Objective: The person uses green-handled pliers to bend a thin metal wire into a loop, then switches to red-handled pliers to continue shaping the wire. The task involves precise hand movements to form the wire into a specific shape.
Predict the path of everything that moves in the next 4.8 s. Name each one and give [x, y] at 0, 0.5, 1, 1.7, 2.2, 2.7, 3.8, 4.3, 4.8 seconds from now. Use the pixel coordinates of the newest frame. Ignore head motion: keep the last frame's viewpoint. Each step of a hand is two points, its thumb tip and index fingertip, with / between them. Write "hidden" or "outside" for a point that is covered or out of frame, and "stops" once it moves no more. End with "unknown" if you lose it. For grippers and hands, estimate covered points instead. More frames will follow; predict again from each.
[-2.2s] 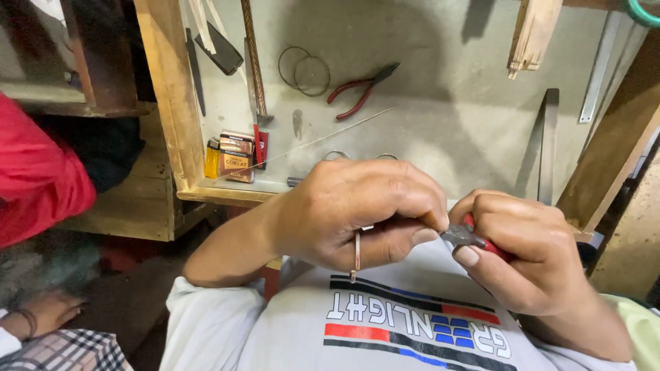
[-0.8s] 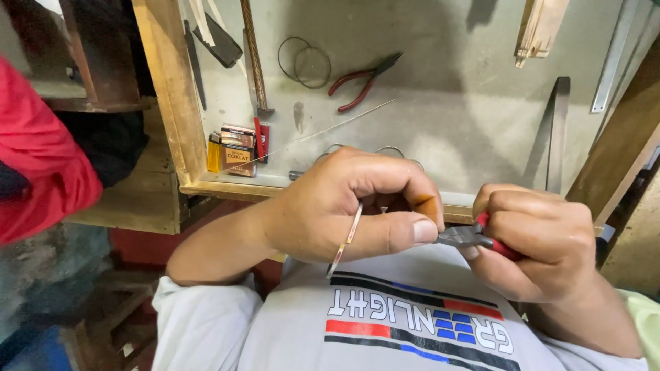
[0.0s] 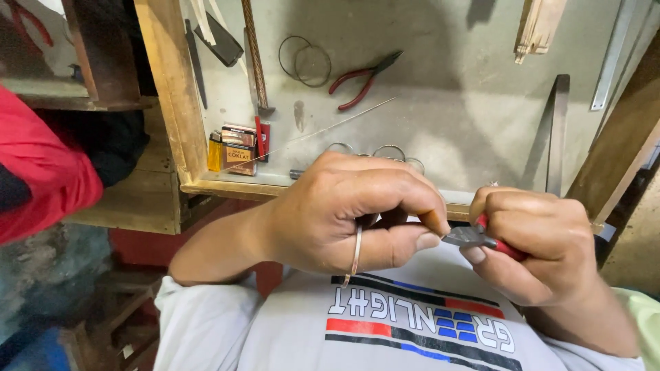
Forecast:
red-handled flat-nose pliers: [485, 240] [484, 237] [483, 236] [483, 242] [486, 225] [491, 226] [495, 225] [487, 226] [483, 228]
thin shiny metal wire bangle: [357, 253] [359, 252] [358, 249] [349, 236] [342, 246] [340, 242] [350, 248] [329, 240] [346, 263]
left hand: [436, 238]/[440, 228] [433, 237]/[443, 226] [433, 231]/[440, 224] [433, 237]/[434, 229] [434, 209]/[429, 219] [435, 214]/[433, 225] [433, 220]/[420, 219] [431, 222]/[429, 233] [428, 234]/[423, 236]
right hand: [465, 246]/[520, 257] [465, 243]/[510, 253] [465, 242]/[511, 252] [464, 242]/[515, 256] [466, 215]/[516, 241] [472, 227]/[514, 245] [473, 219]/[518, 238] [470, 216]/[516, 235] [474, 212]/[509, 234]

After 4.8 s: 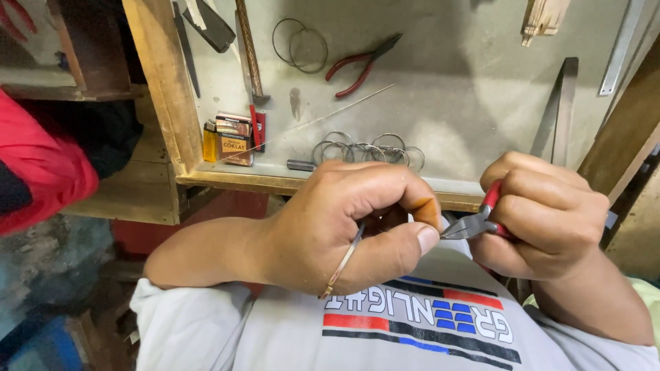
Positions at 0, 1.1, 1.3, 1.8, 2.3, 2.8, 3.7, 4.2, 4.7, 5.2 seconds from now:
red-handled flat-nose pliers: [488, 222] [481, 221] [480, 220] [481, 223] [477, 229] [475, 226] [474, 216] [476, 215] [479, 215] [486, 217]
thin shiny metal wire bangle: [344, 261] [358, 281] [359, 281] [354, 276] [337, 252] [338, 260] [336, 261] [355, 286] [339, 256] [338, 261]
left hand: [432, 231]/[426, 233] [416, 232]/[410, 234] [413, 233]/[409, 236] [421, 237]/[411, 235] [431, 238]/[418, 246] [436, 241]/[423, 245] [443, 241]/[435, 247] [438, 249]/[448, 232] [437, 235]/[432, 236] [437, 236]/[430, 239]
right hand: [479, 205]/[515, 228] [471, 204]/[510, 226] [473, 205]/[513, 227] [470, 215]/[511, 227] [464, 222]/[506, 234] [460, 219]/[500, 229] [459, 212]/[499, 211] [458, 211]/[500, 214] [461, 210]/[498, 213] [465, 200]/[509, 220]

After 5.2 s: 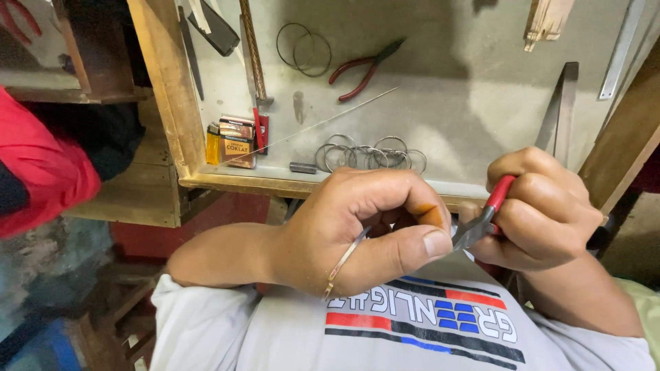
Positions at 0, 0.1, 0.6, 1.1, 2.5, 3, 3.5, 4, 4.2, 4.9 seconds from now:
red-handled flat-nose pliers: [488, 218] [489, 217] [491, 219] [491, 219] [488, 205] [491, 219] [487, 216] [491, 217] [489, 217] [484, 222]
thin shiny metal wire bangle: [342, 262] [341, 261] [341, 266] [340, 265] [337, 241] [364, 255] [368, 249] [345, 232] [344, 228] [352, 244]
left hand: [442, 237]/[434, 240] [441, 237]/[436, 241] [441, 240]/[437, 241] [436, 239]/[435, 236] [452, 216]/[460, 214] [458, 231]/[473, 206] [457, 223]/[469, 200] [449, 217]/[467, 206] [454, 223]/[459, 211] [453, 235]/[461, 225]
right hand: [467, 202]/[511, 221] [469, 193]/[510, 220] [471, 194]/[512, 222] [470, 208]/[503, 219] [475, 197]/[518, 211] [466, 223]/[507, 232] [463, 221]/[502, 231] [475, 215]/[514, 229] [473, 212]/[511, 228] [470, 217]/[507, 229]

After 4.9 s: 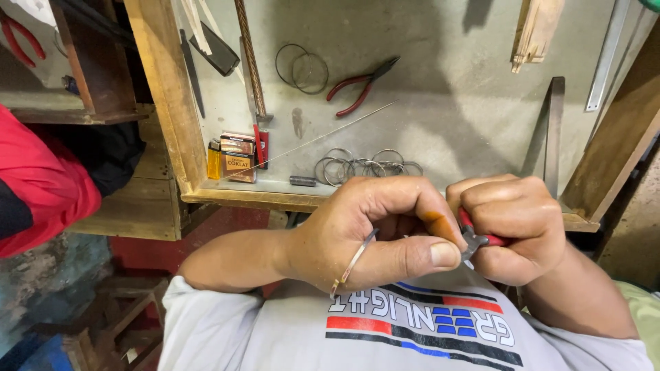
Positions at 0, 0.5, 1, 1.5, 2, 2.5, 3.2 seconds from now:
red-handled flat-nose pliers: [478, 237] [481, 238] [480, 245] [483, 242] [488, 243] [493, 249] [496, 260]
thin shiny metal wire bangle: [353, 263] [355, 264] [367, 273] [364, 266] [367, 269] [361, 260] [364, 278]
left hand: [449, 253]/[456, 243] [444, 249]/[460, 231] [452, 250]/[462, 232] [450, 244]/[460, 227] [444, 248]/[459, 231] [446, 255]/[460, 241] [465, 281]/[467, 269]
right hand: [465, 233]/[501, 243] [456, 248]/[486, 251] [457, 258]/[489, 257] [460, 247]/[497, 255] [469, 246]/[505, 258] [481, 243]/[523, 259] [480, 252]/[524, 265]

